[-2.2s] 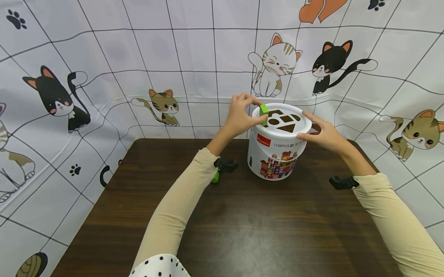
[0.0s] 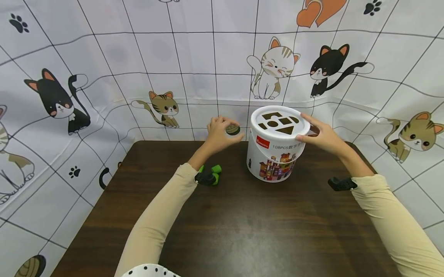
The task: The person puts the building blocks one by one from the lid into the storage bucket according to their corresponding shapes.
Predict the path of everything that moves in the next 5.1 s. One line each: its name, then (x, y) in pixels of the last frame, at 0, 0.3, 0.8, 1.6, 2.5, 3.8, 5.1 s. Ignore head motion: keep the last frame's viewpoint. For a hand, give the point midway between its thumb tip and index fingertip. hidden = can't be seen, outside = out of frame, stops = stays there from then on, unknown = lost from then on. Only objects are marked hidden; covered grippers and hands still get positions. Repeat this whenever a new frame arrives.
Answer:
green cylinder block: (216, 169) (216, 169) (216, 169) (215, 165) (215, 162) (244, 117) (273, 116)
left hand: (239, 132) (229, 147) (218, 162) (215, 166) (217, 163) (243, 118) (271, 116)

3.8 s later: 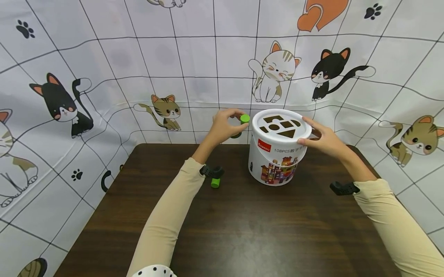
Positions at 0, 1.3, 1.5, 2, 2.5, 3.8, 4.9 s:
green cylinder block: (245, 120) (274, 119) (275, 120) (275, 120) hidden hidden hidden
left hand: (244, 120) (273, 119) (273, 120) (273, 121) (272, 120) (227, 152) (220, 180)

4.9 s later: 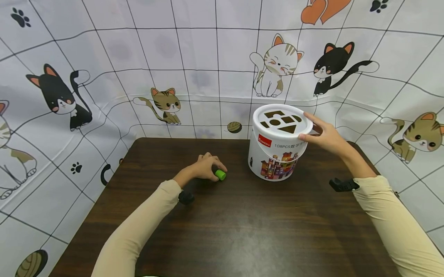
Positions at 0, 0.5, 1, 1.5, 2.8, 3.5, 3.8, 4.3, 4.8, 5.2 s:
green cylinder block: (221, 175) (222, 172) (222, 171) (224, 164) (254, 111) (278, 113) (277, 114) (277, 114) (276, 116) (274, 119)
left hand: (220, 175) (222, 173) (222, 173) (224, 165) (253, 112) (277, 113) (275, 114) (275, 115) stops

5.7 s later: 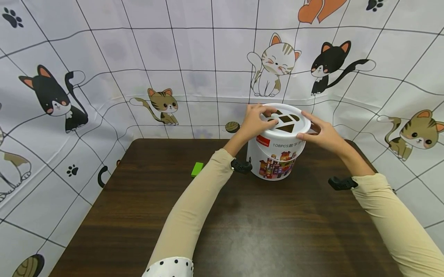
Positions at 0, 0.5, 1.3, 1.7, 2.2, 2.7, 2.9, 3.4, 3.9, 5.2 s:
green rectangular block: (197, 168) (197, 168) (197, 168) (197, 168) (197, 168) (197, 169) (197, 169) (195, 167) (202, 163) (252, 113)
left hand: (273, 117) (272, 116) (227, 129) (209, 144) (201, 157) (200, 164) (198, 166) (195, 167) (202, 164) (249, 113)

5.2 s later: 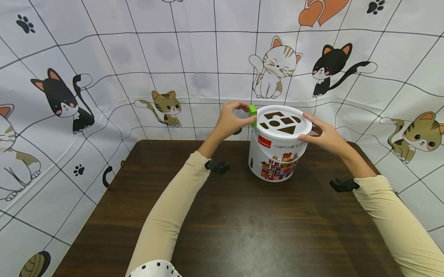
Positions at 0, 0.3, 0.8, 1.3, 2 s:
green rectangular block: (253, 115) (262, 115) (264, 117) (263, 117) hidden
left hand: (251, 114) (258, 113) (261, 115) (261, 116) (259, 119)

